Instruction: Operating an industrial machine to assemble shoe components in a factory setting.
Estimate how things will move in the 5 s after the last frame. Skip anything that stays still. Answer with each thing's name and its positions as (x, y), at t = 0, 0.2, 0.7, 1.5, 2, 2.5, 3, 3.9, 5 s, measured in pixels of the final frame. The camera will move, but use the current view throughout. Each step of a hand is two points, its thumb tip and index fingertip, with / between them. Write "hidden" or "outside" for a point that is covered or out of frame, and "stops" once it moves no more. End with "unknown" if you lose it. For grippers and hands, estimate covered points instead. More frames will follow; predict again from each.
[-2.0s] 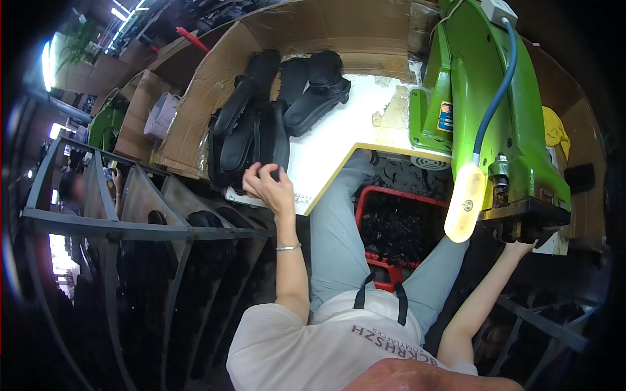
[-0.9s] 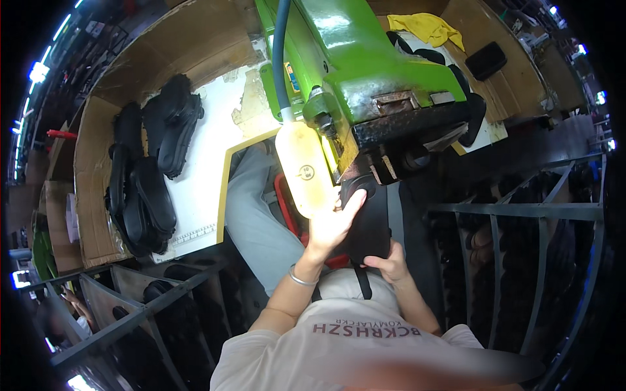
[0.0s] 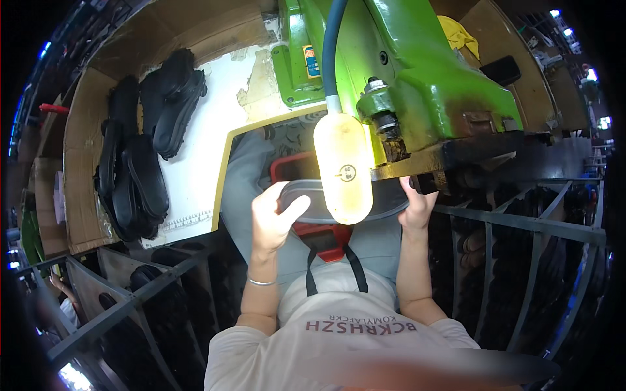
black rubber shoe sole: (342, 201) (334, 213) (381, 191) (358, 210) (364, 213) (381, 215) (369, 224) (385, 216) (366, 224)
left hand: (308, 199)/(305, 187) (296, 227)/(293, 216) (341, 191)/(339, 175) (362, 194)/(358, 190) (342, 198)/(338, 188) (345, 195)/(360, 186) (352, 194)/(350, 198) (364, 195)/(358, 183) (353, 199)/(349, 193)
right hand: (408, 177)/(414, 153) (377, 186)/(387, 156) (430, 162)/(435, 148) (369, 192)/(382, 178) (381, 246)/(381, 232) (369, 253)/(370, 236) (356, 271)/(355, 249) (401, 237)/(404, 225) (362, 261)/(357, 245)

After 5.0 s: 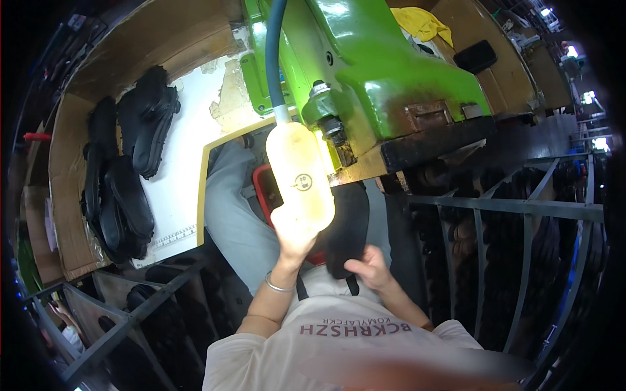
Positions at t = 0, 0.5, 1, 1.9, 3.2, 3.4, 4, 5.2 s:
black rubber shoe sole: (346, 225) (371, 216) (358, 203) (354, 201) (461, 117) (465, 106) hidden hidden
black rubber shoe sole: (155, 133) (155, 133) (155, 133) (155, 133) (155, 133) (155, 133) (230, 220) (377, 205)
left hand: (329, 202)/(325, 197) (335, 196)/(330, 187) (313, 207)/(307, 191) (315, 208)/(309, 196) (195, 175)/(184, 167) (160, 147)/(141, 141) (231, 248)/(207, 233) (333, 200)/(329, 190)
right hand: (347, 262)/(341, 247) (397, 244)/(395, 229) (408, 173)/(407, 163) (401, 168)/(402, 158) (481, 145)/(487, 135) (460, 112)/(468, 114) (350, 182)/(337, 179) (414, 210)/(421, 190)

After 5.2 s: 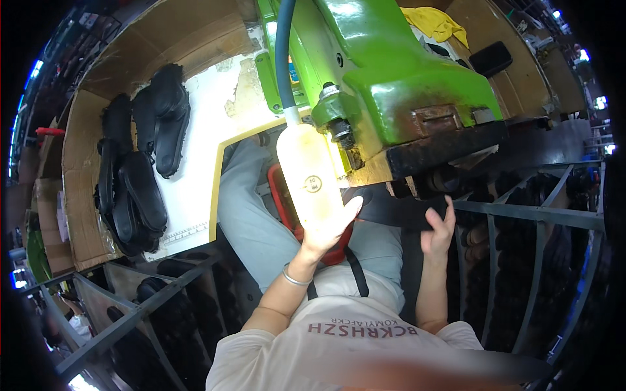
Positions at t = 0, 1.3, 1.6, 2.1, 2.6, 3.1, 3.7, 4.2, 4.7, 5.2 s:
black rubber shoe sole: (391, 207) (352, 217) (342, 225) (347, 224) (358, 223) (396, 209) (396, 196) (333, 208) (374, 198) (359, 201)
left hand: (347, 200)/(344, 191) (341, 218)/(335, 206) (329, 225)/(324, 210) (329, 212)/(324, 203) (344, 196)/(340, 189) (353, 204)/(346, 194) (353, 198)/(345, 188) (282, 218)/(274, 206) (335, 206)/(322, 188) (319, 198)/(306, 186)
right hand: (428, 213)/(436, 193) (384, 185)/(391, 168) (352, 196)/(357, 175) (353, 213)/(355, 193) (354, 265)/(354, 243) (435, 208)/(440, 190) (445, 156)/(448, 142) (375, 187)/(376, 161) (433, 170)/(435, 154) (413, 158)/(415, 146)

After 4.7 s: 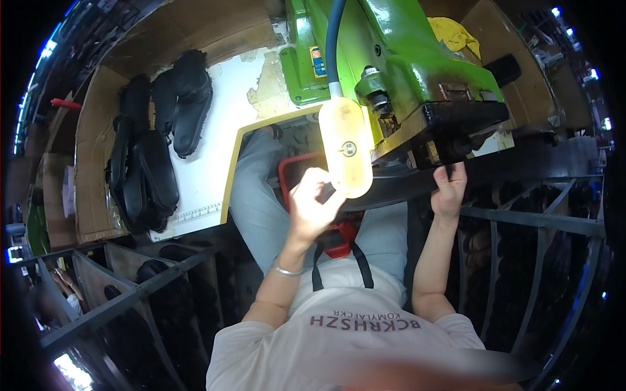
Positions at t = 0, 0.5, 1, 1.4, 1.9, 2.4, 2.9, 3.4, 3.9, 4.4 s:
black rubber shoe sole: (386, 188) (373, 189) (380, 191) (400, 193) (402, 190) (378, 202) (368, 214) (371, 217) (402, 192) (328, 201)
left hand: (349, 193)/(338, 175) (335, 183)/(323, 172) (322, 174)/(322, 172) (377, 191)/(373, 185) (360, 184)/(352, 173) (377, 186)/(356, 170) (353, 181)/(337, 177) (353, 183)/(342, 176) (364, 186)/(355, 172) (289, 200)/(282, 190)
right hand: (442, 165)/(444, 151) (424, 152)/(426, 142) (433, 178)/(436, 162) (445, 202)/(446, 190) (448, 179)/(454, 170) (378, 229)/(376, 214) (369, 247)/(363, 234) (378, 257)/(377, 238) (443, 177)/(447, 163) (372, 179)/(377, 155)

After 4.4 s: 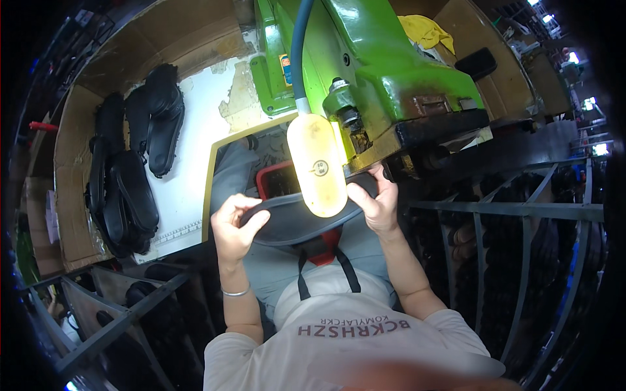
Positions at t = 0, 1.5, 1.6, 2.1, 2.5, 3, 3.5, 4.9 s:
black rubber shoe sole: (305, 213) (328, 207) (347, 200) (329, 209) (345, 205) (384, 199) (473, 125) hidden
black rubber shoe sole: (165, 134) (165, 134) (165, 134) (165, 134) (165, 134) (165, 134) (163, 133) (392, 201)
left hand: (267, 215)/(258, 206) (313, 213)/(292, 200) (330, 207)/(307, 189) (315, 219)/(295, 213) (338, 219)/(330, 202) (257, 175)/(246, 166) (161, 171)/(146, 169) (358, 198)/(355, 191)
right hand: (349, 187)/(352, 162) (357, 187)/(364, 166) (375, 182)/(382, 165) (352, 186)/(354, 169) (358, 190)/(364, 179) (424, 180)/(431, 165) (467, 139)/(483, 144) (427, 196)/(433, 181)

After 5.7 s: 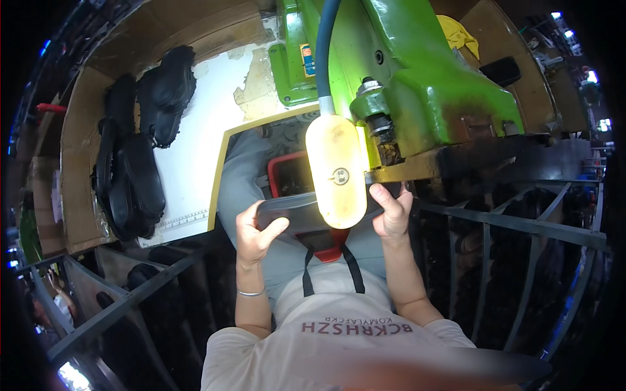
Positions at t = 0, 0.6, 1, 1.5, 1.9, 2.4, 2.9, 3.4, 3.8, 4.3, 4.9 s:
black rubber shoe sole: (323, 210) (362, 201) (325, 222) (377, 208) (381, 197) (345, 224) (374, 219) (380, 225) (392, 212) (384, 211) (382, 211)
left hand: (290, 218)/(286, 204) (325, 200)/(324, 185) (286, 233)/(284, 220) (351, 213)/(345, 197) (347, 195)/(338, 183) (298, 238)/(295, 227) (362, 192)/(355, 197) (365, 194)/(362, 194) (344, 204)/(335, 190) (365, 185)/(354, 177) (366, 192)/(351, 180)
right hand: (376, 189)/(385, 162) (419, 170)/(425, 149) (365, 188)/(375, 164) (431, 172)/(456, 149) (430, 155)/(450, 136) (360, 187)/(387, 153) (349, 239)/(357, 213) (356, 262)/(352, 248) (417, 226)/(418, 214) (377, 240)/(377, 226) (377, 235)/(374, 225)

